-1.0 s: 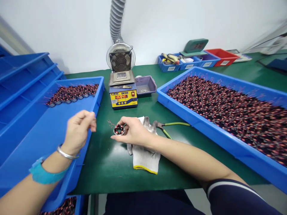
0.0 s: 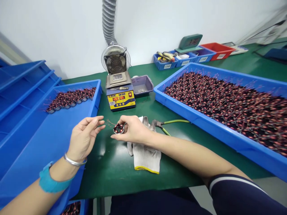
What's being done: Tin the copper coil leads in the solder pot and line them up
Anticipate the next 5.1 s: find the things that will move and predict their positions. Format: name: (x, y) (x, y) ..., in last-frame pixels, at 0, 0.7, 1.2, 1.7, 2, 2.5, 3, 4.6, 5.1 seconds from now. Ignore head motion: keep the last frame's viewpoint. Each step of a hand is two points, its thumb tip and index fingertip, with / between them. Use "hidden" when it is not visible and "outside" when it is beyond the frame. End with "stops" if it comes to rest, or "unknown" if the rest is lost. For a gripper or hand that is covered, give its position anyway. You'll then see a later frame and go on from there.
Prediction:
copper wire coil with leads: (119, 129) (117, 135) (122, 112) (114, 60) (111, 65) (111, 67) (111, 66) hidden hidden
left hand: (101, 120)/(100, 119) (103, 125)/(103, 124) (101, 120)/(101, 121) (113, 129)/(112, 131) (114, 130)/(113, 133) stops
right hand: (112, 137)/(119, 127) (112, 142)/(116, 132) (116, 118)/(118, 108) (113, 62)/(117, 57) (111, 67)/(114, 61) (111, 70)/(114, 64) (111, 69)/(114, 62) (189, 106)/(189, 103) (135, 151)/(136, 146)

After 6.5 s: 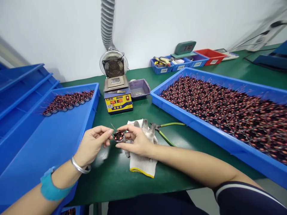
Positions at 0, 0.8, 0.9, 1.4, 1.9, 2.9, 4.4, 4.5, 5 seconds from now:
copper wire coil with leads: (119, 137) (116, 145) (116, 143) (117, 74) (109, 66) (107, 63) (191, 110) hidden hidden
left hand: (115, 131)/(112, 133) (103, 124)/(98, 130) (90, 117)/(88, 123) (115, 133)/(112, 130) (116, 137)/(114, 135) (118, 139)/(115, 136) (115, 139)/(111, 133) (116, 141)/(113, 135) (86, 102)/(84, 96)
right hand: (117, 148)/(117, 130) (115, 155)/(115, 140) (115, 155)/(115, 137) (113, 75)/(118, 76) (107, 68)/(113, 65) (105, 59)/(110, 60) (192, 116)/(187, 111) (192, 115)/(188, 112) (140, 160)/(136, 157)

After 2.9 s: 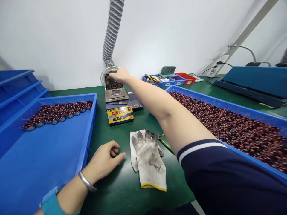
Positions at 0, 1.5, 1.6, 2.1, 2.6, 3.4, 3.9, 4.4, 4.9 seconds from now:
copper wire coil with leads: (111, 76) (185, 120) hidden hidden hidden hidden hidden hidden hidden
left hand: (125, 153)/(119, 150) (119, 153)/(112, 146) (123, 155)/(115, 148) (84, 113)/(81, 106) (91, 106)/(90, 107) (137, 160)/(126, 142) (135, 144)/(129, 150) (136, 148)/(128, 156) (131, 147)/(125, 153)
right hand: (110, 73)/(114, 74) (186, 126)/(181, 121) (186, 124)/(182, 122) (154, 173)/(149, 170) (139, 192)/(134, 180) (139, 163)/(137, 146) (137, 164)/(137, 148) (139, 162)/(139, 147) (135, 160)/(135, 145)

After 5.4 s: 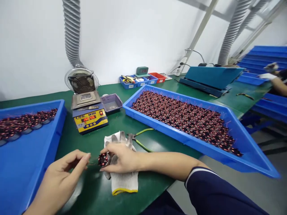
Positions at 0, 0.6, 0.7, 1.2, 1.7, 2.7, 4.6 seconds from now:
copper wire coil with leads: (104, 159) (86, 84) (85, 81) (80, 84) (80, 86) (80, 81) hidden
left hand: (89, 154)/(85, 160) (94, 152)/(91, 154) (94, 152)/(91, 154) (96, 155)/(92, 156) (96, 156)/(92, 158) (96, 158)/(92, 159) (94, 162)/(88, 161)
right hand: (101, 174)/(102, 154) (84, 87)/(88, 85) (82, 86)/(87, 83) (79, 87)/(85, 83) (80, 89)/(84, 84) (79, 80)/(85, 81) (163, 122)/(162, 116)

